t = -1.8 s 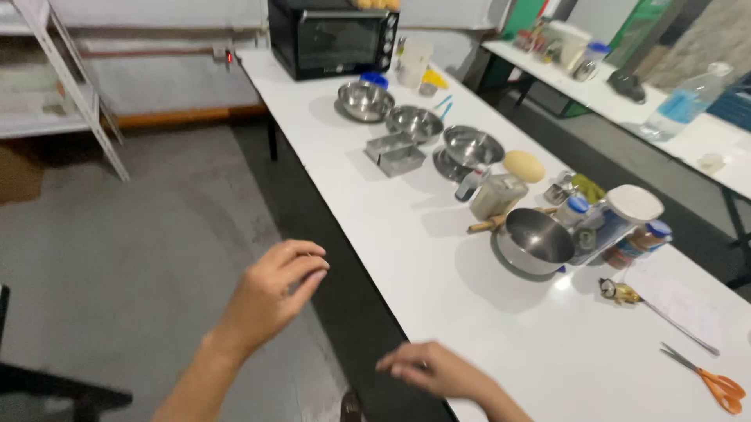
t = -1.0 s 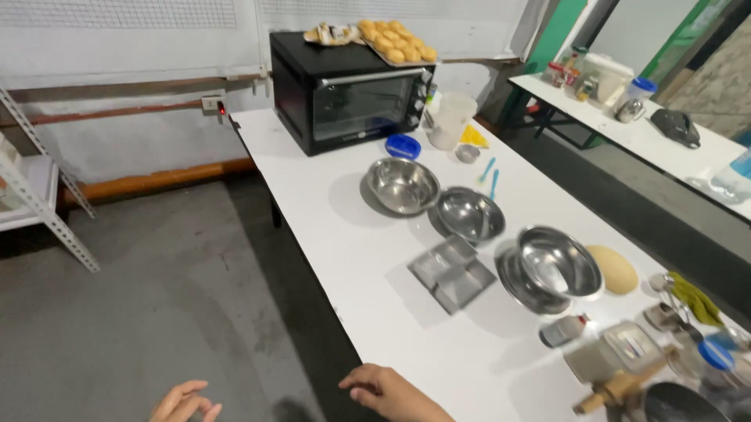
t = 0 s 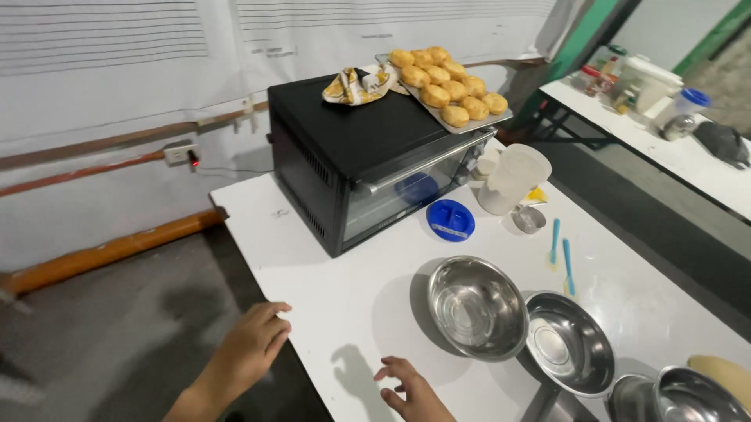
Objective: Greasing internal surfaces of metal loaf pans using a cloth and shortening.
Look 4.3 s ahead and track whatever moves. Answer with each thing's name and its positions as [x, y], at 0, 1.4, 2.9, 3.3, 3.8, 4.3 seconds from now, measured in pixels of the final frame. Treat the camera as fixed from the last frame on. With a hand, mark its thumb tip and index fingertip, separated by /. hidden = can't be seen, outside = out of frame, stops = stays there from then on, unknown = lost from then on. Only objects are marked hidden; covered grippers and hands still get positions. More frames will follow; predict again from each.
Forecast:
baking tray of golden buns: [446, 88] [452, 107] [425, 149] [410, 135] [406, 121] [408, 128]
lemon-print cloth: [359, 86] [370, 96] [266, 111] [243, 126] [240, 148] [252, 149]
white power plug with black cord: [370, 82] [380, 97] [267, 97] [239, 112] [235, 145] [253, 147]
left hand: [285, 330]/[283, 326] [373, 112]/[379, 87] [267, 113]/[270, 107] [241, 127]/[245, 124] [236, 157]/[239, 150] [253, 156]/[254, 147]
right hand: [382, 392]/[379, 381] [461, 161]/[465, 149] [344, 156]/[346, 153] [314, 119]/[318, 119] [402, 128]/[406, 132] [391, 166]/[400, 173]

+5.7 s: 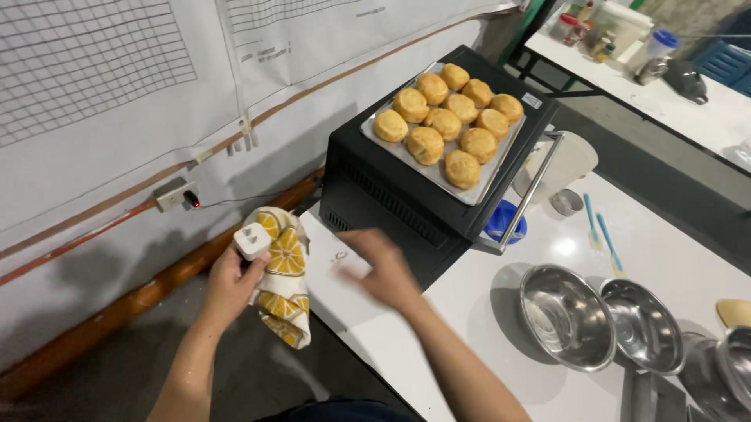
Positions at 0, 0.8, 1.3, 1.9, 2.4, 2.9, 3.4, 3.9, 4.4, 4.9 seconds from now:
lemon-print cloth: [282, 275] [361, 270] [352, 249] [402, 231] stops
white power plug with black cord: [251, 240] [164, 76] [167, 128] [206, 159] [202, 143] stops
left hand: [267, 255]/[264, 241] [194, 83]/[179, 75] [188, 137]/[181, 142] [215, 166]/[220, 174] [211, 152]/[216, 156] [207, 148]/[213, 152] [211, 156]/[218, 158] [199, 152]/[212, 155] [206, 152]/[215, 156] [206, 151]/[216, 159]
right hand: [338, 272]/[339, 236] [374, 270]/[360, 260] [379, 254]/[372, 243] [284, 206]/[281, 198] [239, 178]/[234, 170] [252, 183]/[251, 182] [242, 185]/[237, 185] [244, 193]/[240, 195] [245, 196]/[238, 197] [241, 193]/[233, 193]

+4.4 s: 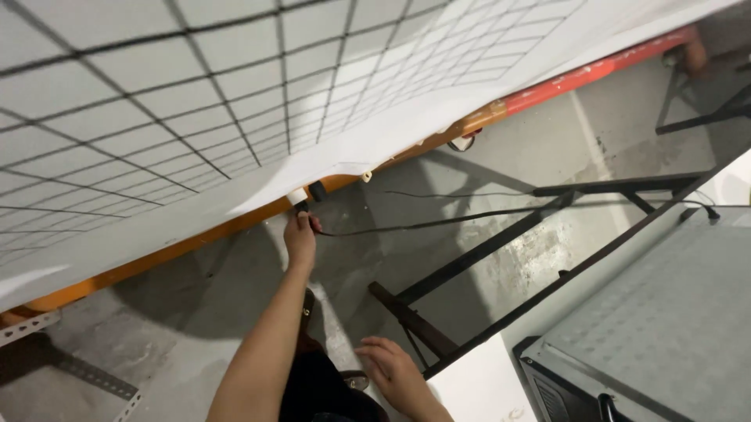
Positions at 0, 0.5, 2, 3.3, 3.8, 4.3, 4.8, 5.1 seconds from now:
large steel mixing bowl: [619, 411] [619, 411] [619, 411] [619, 411] [619, 411] outside outside outside
smaller steel mixing bowl: [695, 414] [695, 414] [695, 414] outside outside outside outside outside
left hand: [302, 212]/[312, 218] [303, 212]/[311, 222] outside unknown
right hand: [368, 362]/[357, 354] [363, 355]/[351, 345] outside outside outside outside outside outside

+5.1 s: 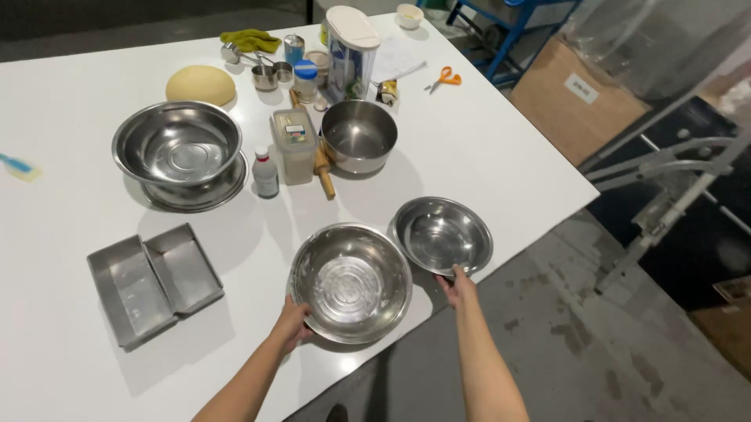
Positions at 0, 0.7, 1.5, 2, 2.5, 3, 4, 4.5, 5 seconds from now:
large steel mixing bowl: [350, 284] [415, 253] [415, 253] [415, 253] hidden hidden hidden hidden hidden
smaller steel mixing bowl: [442, 236] [499, 226] [499, 226] [499, 226] [499, 226] [499, 226] [499, 226] [499, 226] hidden
longer metal loaf pan: [130, 291] [130, 291] [204, 266] [708, 238] outside [745, 236] [589, 181] [557, 76] [473, 31]
shorter metal loaf pan: [183, 268] [183, 268] [267, 266] [711, 296] outside outside [626, 128] [580, 83] hidden
left hand: [310, 315]/[300, 296] [228, 298]/[231, 297] [251, 300]/[232, 295] [590, 299]/[591, 283] [634, 277]/[644, 274] [650, 280]/[657, 279] [565, 215]/[560, 217] [510, 140]/[508, 139] [449, 93]/[444, 92]
right hand: [453, 268]/[447, 271] [446, 323]/[439, 318] [433, 354]/[426, 349] [655, 344]/[642, 323] [693, 291]/[702, 270] [669, 289]/[665, 283] [544, 229]/[533, 231] [517, 134]/[514, 134] unknown

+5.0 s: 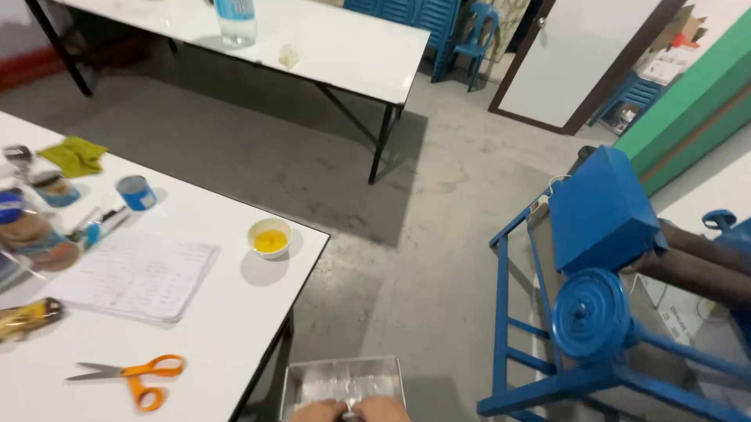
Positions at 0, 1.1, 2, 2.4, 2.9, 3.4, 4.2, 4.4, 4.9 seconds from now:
longer metal loaf pan: [344, 382] [380, 81] [271, 83] [244, 69] [205, 33] [105, 10] [23, 6] outside outside
shorter metal loaf pan: hidden [393, 99] [299, 97] [268, 80] [227, 45] [131, 25] [36, 24] [25, 17] [19, 8]
small plastic bag of shortening: [289, 55] [289, 55] [289, 55] [311, 60] hidden hidden hidden hidden hidden
left hand: [340, 410]/[343, 399] [383, 104]/[383, 100] [284, 93]/[279, 94] [257, 78]/[253, 80] [215, 42]/[211, 42] [117, 20]/[116, 20] [33, 18]/[34, 20] [16, 11]/[12, 10] outside/[5, 1]

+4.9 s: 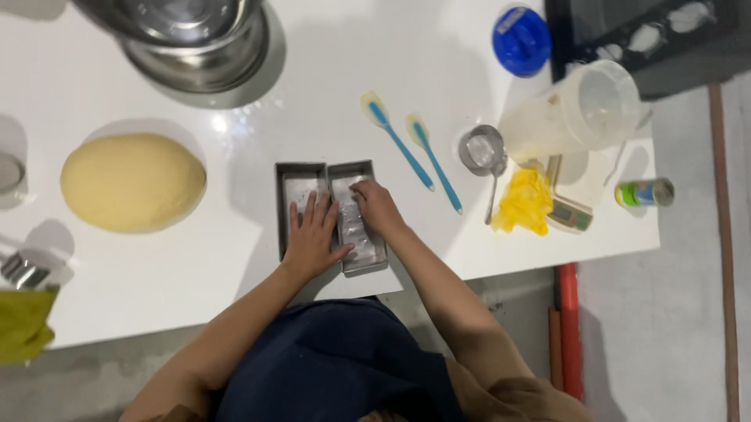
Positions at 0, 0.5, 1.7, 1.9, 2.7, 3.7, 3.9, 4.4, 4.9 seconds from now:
longer metal loaf pan: [358, 217] [363, 223] [373, 208] [375, 208] [379, 215] [376, 201] stops
shorter metal loaf pan: [302, 205] [309, 203] [313, 196] [316, 192] [323, 190] [336, 182] [337, 184] [332, 181] [337, 173]
left hand: [350, 245]/[333, 203] [350, 267]/[340, 204] [367, 272]/[350, 216] [366, 271]/[352, 214] [367, 270]/[356, 212] [333, 249]/[295, 187] [330, 250]/[298, 186] [331, 245]/[294, 185] [336, 238]/[298, 179]
right hand: [358, 197]/[355, 189] [355, 205]/[346, 190] [368, 242]/[360, 224] [373, 232]/[364, 222] [378, 213]/[373, 195] [331, 219]/[318, 191] [332, 237]/[313, 219] [324, 232]/[316, 214] [325, 217]/[320, 195]

